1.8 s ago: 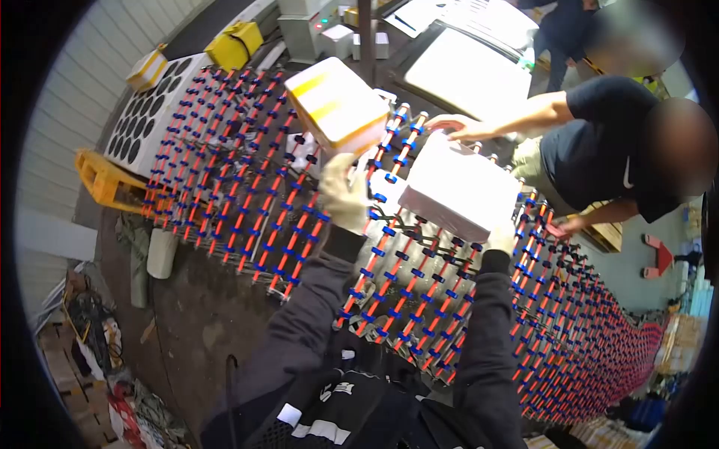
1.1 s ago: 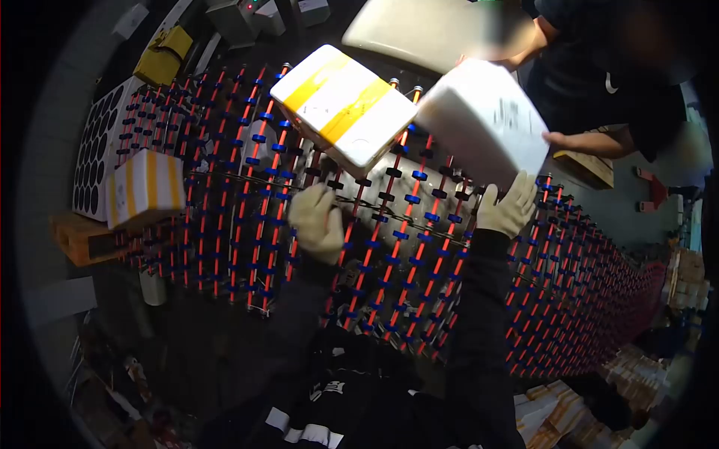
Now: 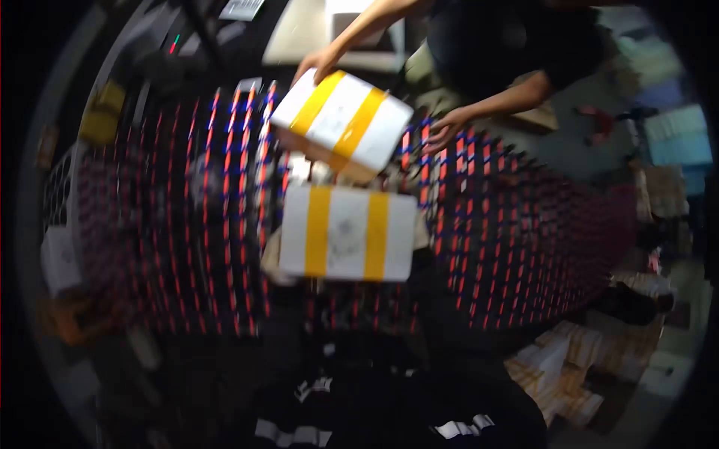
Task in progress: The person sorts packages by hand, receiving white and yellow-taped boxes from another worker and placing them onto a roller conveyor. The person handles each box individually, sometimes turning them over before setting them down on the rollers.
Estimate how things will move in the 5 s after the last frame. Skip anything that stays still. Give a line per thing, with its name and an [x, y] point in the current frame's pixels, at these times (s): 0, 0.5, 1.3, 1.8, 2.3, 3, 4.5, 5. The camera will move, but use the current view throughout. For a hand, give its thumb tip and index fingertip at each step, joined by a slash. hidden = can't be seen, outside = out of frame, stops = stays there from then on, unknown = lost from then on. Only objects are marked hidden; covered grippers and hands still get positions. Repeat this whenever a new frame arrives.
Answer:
white box with yellow tape stripes: [348, 233] [325, 254] [415, 236] [453, 234] [454, 238] [478, 208] hidden hidden
plastic-wrapped white foam box: [62, 258] [62, 258] [62, 258] [62, 258] [337, 262] [330, 254] [383, 252] [406, 259]
left hand: [288, 241]/[290, 228] [261, 249]/[269, 233] [359, 233]/[351, 202] [391, 310]/[391, 286] [344, 330]/[330, 316] [306, 314]/[279, 302] [316, 254]/[316, 242] [348, 279]/[338, 262]
right hand: [409, 203]/[390, 200] [400, 214]/[385, 208] [458, 216]/[446, 211] [486, 256]/[486, 258] [409, 263]/[405, 261] [367, 208]/[381, 202] [430, 241]/[417, 239] [453, 268]/[434, 266]

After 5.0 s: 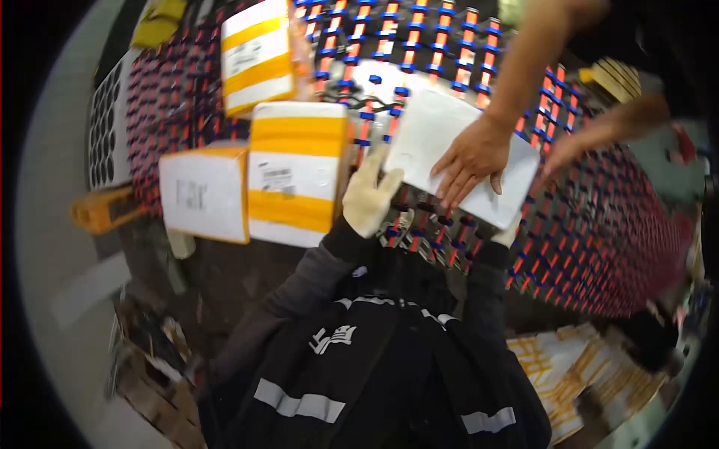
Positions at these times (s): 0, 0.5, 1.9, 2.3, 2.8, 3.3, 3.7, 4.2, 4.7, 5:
plastic-wrapped white foam box: [463, 157] [436, 131] hidden hidden hidden hidden hidden hidden hidden hidden
white box with yellow tape stripes: [297, 172] [301, 187] [530, 102] outside stops
white box with yellow tape stripes: [264, 56] [264, 56] [264, 56] [446, 56] [416, 29] [511, 78] [634, 312] stops
white box with yellow-taped rim: [206, 193] [206, 193] [206, 193] [206, 193] [206, 193] [206, 193] [206, 193] [292, 224] [370, 176] [660, 275]
left hand: [390, 173]/[384, 153] [279, 232]/[272, 223] [498, 137]/[494, 119] [410, 146]/[391, 123] [400, 85]/[372, 61] [441, 69]/[436, 53] [395, 222]/[392, 206] [253, 221]/[252, 200] [302, 213]/[288, 198] [297, 227]/[291, 217]
right hand: [512, 208]/[492, 199] [365, 158]/[357, 147] [551, 138]/[548, 136] [505, 138]/[498, 126] [465, 114]/[474, 107] [519, 149]/[537, 143] [452, 171]/[452, 161] [407, 186]/[382, 189] [457, 156]/[467, 140] [426, 157]/[421, 141]

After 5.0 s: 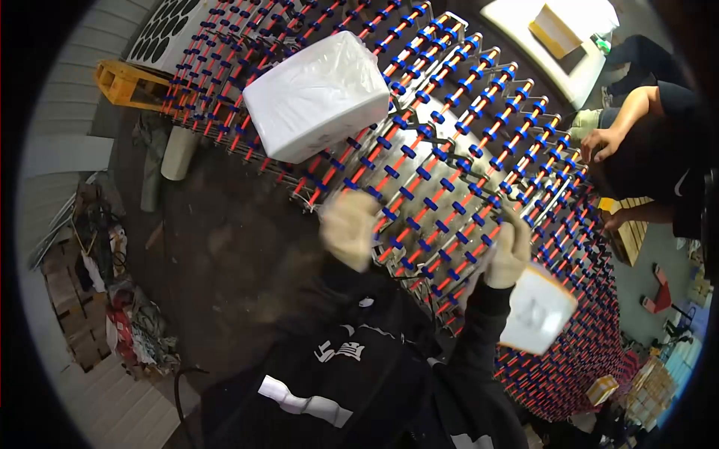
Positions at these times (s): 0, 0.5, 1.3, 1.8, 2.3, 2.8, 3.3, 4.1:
plastic-wrapped white foam box: [317, 95] [326, 102] [475, 112] [564, 232] [564, 232] [564, 232] hidden hidden
large white box with yellow tape stripes: hidden hidden hidden outside outside [377, 62] [508, 151] [587, 319]
white box with yellow-taped rim: hidden hidden hidden hidden hidden [159, 4] [159, 4] [374, 205]
left hand: [365, 221]/[367, 209] [261, 118]/[282, 108] [420, 117]/[416, 93] [396, 160]/[399, 153] [366, 166]/[365, 158] [350, 93]/[311, 89] [476, 179]/[445, 157] [321, 164]/[318, 154]
right hand: [509, 223]/[509, 208] [392, 95]/[389, 95] [527, 146]/[529, 138] [529, 301]/[531, 307] [487, 298]/[491, 312] [486, 182]/[488, 177] [520, 215]/[538, 226] [450, 240]/[442, 237]

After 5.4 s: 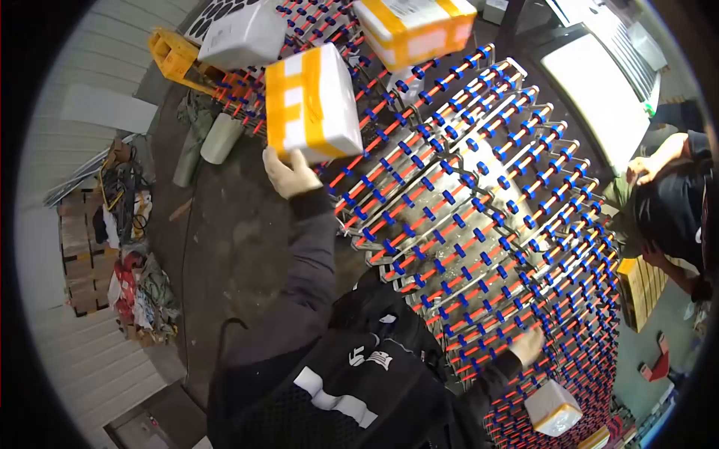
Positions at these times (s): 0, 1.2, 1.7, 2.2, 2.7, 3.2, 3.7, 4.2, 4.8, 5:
white box with yellow tape stripes: [312, 103] [574, 262] [598, 317] [602, 242] [614, 106] stops
white foam box: [242, 36] [242, 36] [242, 36] [242, 36] [472, 206] [566, 224] [555, 227] stops
white box with yellow tape stripes: hidden hidden hidden hidden outside outside outside [463, 191] [507, 224] [519, 258]
left hand: [304, 151]/[285, 143] [497, 255]/[499, 218] [540, 290]/[560, 254] [503, 267]/[523, 258] [407, 215]/[412, 190] [568, 177]/[563, 156] [336, 146]/[311, 145] [443, 172]/[425, 141] [501, 203]/[486, 159] [517, 231]/[515, 190]
right hand: [529, 328]/[535, 325] [541, 298]/[539, 283] [554, 326]/[555, 305] [562, 287]/[561, 277] [528, 206]/[518, 194] [558, 283]/[551, 269] [501, 269]/[487, 260] [519, 218]/[519, 209] [525, 269]/[531, 268] [532, 299]/[535, 297]

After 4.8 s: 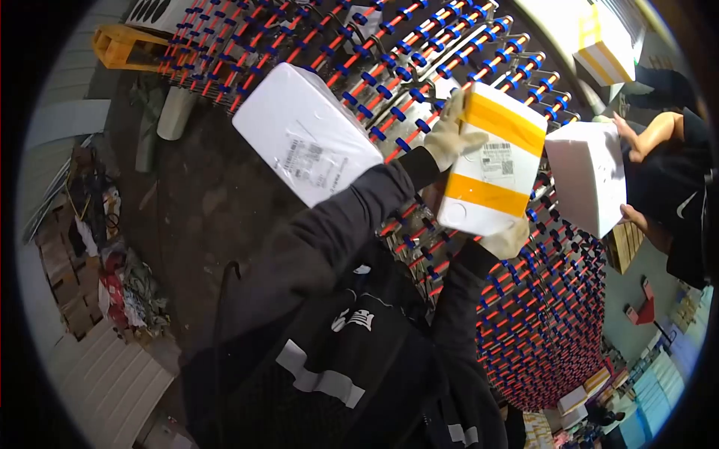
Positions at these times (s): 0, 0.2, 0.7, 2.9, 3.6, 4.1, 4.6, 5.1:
white box with yellow tape stripes: [492, 161] [508, 200] [504, 240] hidden hidden hidden hidden hidden
white box with yellow-taped rim: hidden hidden hidden [349, 162] [392, 231] outside stops
left hand: [480, 138]/[460, 91] [500, 167]/[495, 124] [435, 230]/[437, 223] [405, 271]/[418, 265] [320, 125]/[342, 118] [464, 305]/[466, 293] [450, 214]/[448, 200] [440, 230]/[438, 219]
right hand: [512, 209]/[518, 208] [520, 239]/[523, 238] [514, 271]/[509, 260] [472, 238]/[466, 225] [482, 254]/[481, 243] [515, 300]/[518, 291] [469, 267]/[469, 262] [458, 274]/[454, 271]

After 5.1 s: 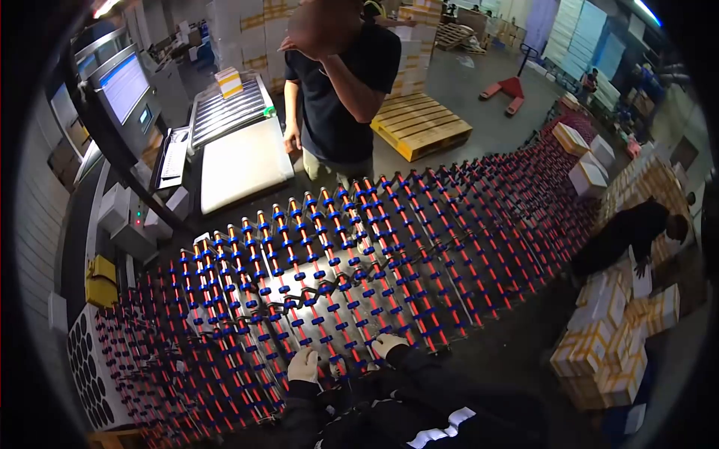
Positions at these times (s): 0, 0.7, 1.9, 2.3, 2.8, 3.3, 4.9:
white foam box: [58, 312] [58, 312] [247, 380] [304, 290] [349, 218] stops
left hand: [314, 353]/[311, 350] [318, 359]/[317, 357] [210, 411]/[207, 399] [242, 300]/[253, 288] [318, 327]/[318, 317] [214, 413]/[210, 416] [350, 368]/[353, 359]
right hand: [374, 342]/[377, 342] [378, 339]/[380, 339] [317, 335]/[315, 336] [350, 256]/[331, 261] [378, 288]/[377, 292] [343, 314]/[343, 319] [343, 322]/[340, 322]

